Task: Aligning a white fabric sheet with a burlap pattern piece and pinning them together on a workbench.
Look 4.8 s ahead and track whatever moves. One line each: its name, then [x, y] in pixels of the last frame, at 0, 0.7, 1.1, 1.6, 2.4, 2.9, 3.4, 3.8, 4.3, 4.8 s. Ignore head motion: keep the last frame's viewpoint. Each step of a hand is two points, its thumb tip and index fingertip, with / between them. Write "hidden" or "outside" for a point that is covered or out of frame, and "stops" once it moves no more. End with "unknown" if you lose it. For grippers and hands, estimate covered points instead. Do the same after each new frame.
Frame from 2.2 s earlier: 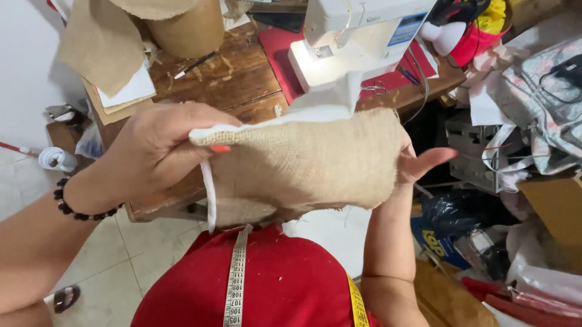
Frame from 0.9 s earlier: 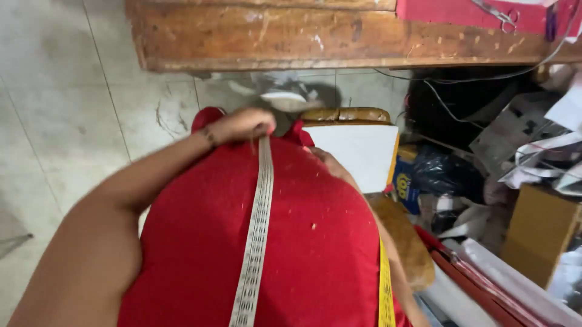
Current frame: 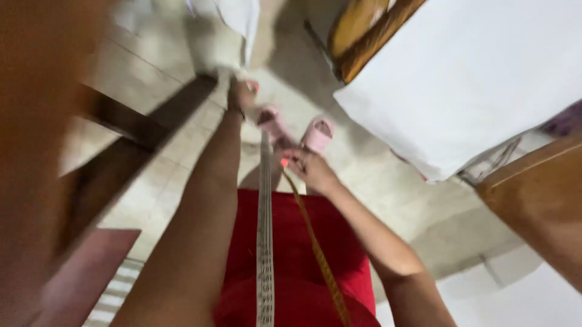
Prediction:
burlap piece with white fabric lining: [244, 23] outside [325, 123] [549, 199] [213, 104] [208, 34] [190, 43] [154, 105] [220, 75] [212, 78]
left hand: [255, 86]/[248, 80] [279, 90]/[287, 81] [305, 193]/[293, 185] [283, 158]/[285, 141] outside [0, 81]/outside outside outside unknown
right hand: [285, 162]/[281, 154] [317, 167]/[308, 144] [311, 222]/[313, 194] unknown

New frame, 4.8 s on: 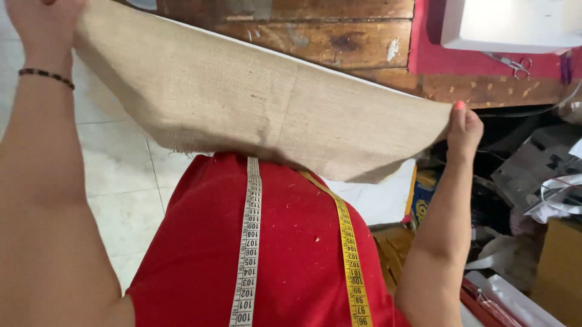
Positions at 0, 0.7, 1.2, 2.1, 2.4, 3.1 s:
burlap piece with white fabric lining: [268, 104] [264, 70] [262, 83] [262, 102] [267, 96] [279, 86]
left hand: outside/[32, 5] [246, 37]/[254, 25] [272, 42]/[270, 34] [305, 85]/[308, 70] [309, 79]/[312, 65] [220, 59]/[213, 42]
right hand: [462, 99]/[461, 124] [375, 73]/[376, 66] [367, 65]/[374, 61] [370, 100]/[379, 84] [381, 92]/[390, 89] [411, 113]/[413, 105]

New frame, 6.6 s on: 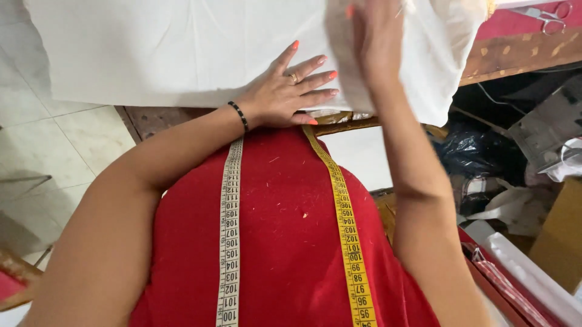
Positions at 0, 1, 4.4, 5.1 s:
burlap piece with white fabric lining: [246, 50] [243, 38] [323, 60] [344, 66]
left hand: [315, 126]/[338, 96] [312, 111]/[333, 82] [172, 72]/[161, 57] [178, 87]/[174, 91]
right hand: [342, 42]/[347, 24] [448, 70]/[451, 73] outside [262, 47]/[255, 44]

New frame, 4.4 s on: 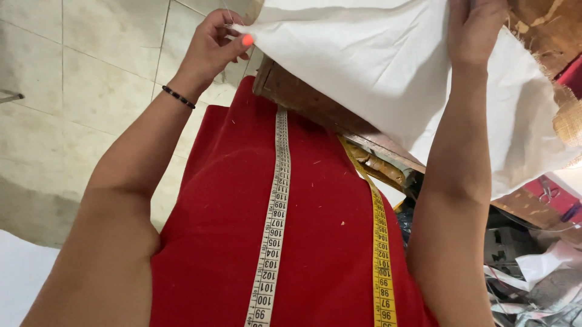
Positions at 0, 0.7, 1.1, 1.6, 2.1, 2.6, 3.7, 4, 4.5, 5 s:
burlap piece with white fabric lining: [400, 68] [429, 80] [386, 69] [417, 78] [426, 73] [426, 63] [334, 101] [334, 78] [309, 79] [298, 77]
left hand: [254, 43]/[245, 26] [254, 60]/[247, 63] [265, 54]/[255, 63] [274, 48]/[265, 56] [259, 44]/[243, 48] [292, 46]/[303, 52] outside outside [287, 25]/[292, 2] [297, 26]/[291, 23]
right hand: outside [352, 42]/[347, 37] outside [351, 64]/[348, 51] [339, 79]/[352, 47] [353, 103]/[362, 83] [527, 118]/[539, 111] [478, 90]/[496, 88] [340, 37]/[346, 22] [338, 42]/[349, 37]

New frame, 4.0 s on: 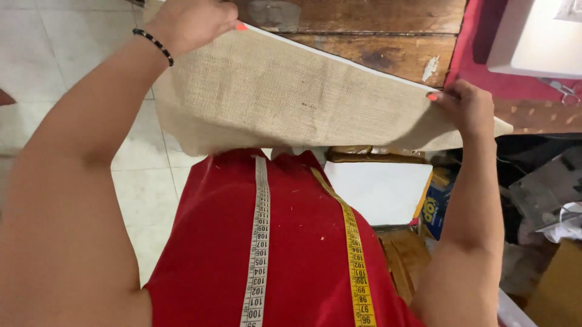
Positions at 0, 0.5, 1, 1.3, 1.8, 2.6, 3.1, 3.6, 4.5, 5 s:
burlap piece with white fabric lining: [305, 95] [281, 96] [271, 94] [272, 96] [277, 87] [180, 74] [165, 73] [158, 65] [179, 63] [242, 57]
left hand: [227, 24]/[212, 31] [259, 54]/[262, 36] [267, 53]/[262, 51] [269, 45]/[250, 50] outside outside [113, 8]/outside outside/[88, 6] outside/[98, 0] outside
right hand: [430, 98]/[444, 95] [303, 60]/[306, 48] [300, 63]/[310, 59] [292, 69]/[313, 75] [321, 155]/[299, 156] outside outside [132, 15]/[141, 6] [160, 16]/[174, 27] [225, 14]/[243, 22]

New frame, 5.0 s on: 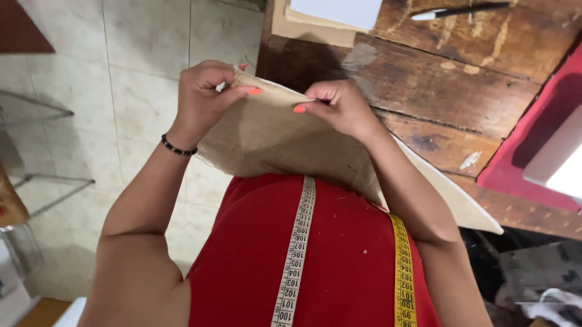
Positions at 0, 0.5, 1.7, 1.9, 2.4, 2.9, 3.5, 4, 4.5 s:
burlap piece with white fabric lining: [314, 145] [313, 145] [316, 136] [316, 138] [324, 141] [325, 135] [309, 138] [300, 133] [304, 133]
left hand: [255, 90]/[237, 97] [232, 110]/[218, 111] [227, 78]/[197, 93] [226, 75]/[217, 85] [228, 76]/[215, 87] [224, 75]/[209, 86] [223, 82]/[195, 92] [221, 77]/[200, 75] [231, 83]/[226, 78]
right hand: [295, 108]/[312, 113] [296, 123]/[300, 116] [351, 121]/[357, 104] [347, 116]/[356, 99] [301, 130]/[293, 96] [349, 142]/[371, 107] [272, 101]/[267, 76] [270, 91]/[261, 81] [259, 84]/[256, 80]

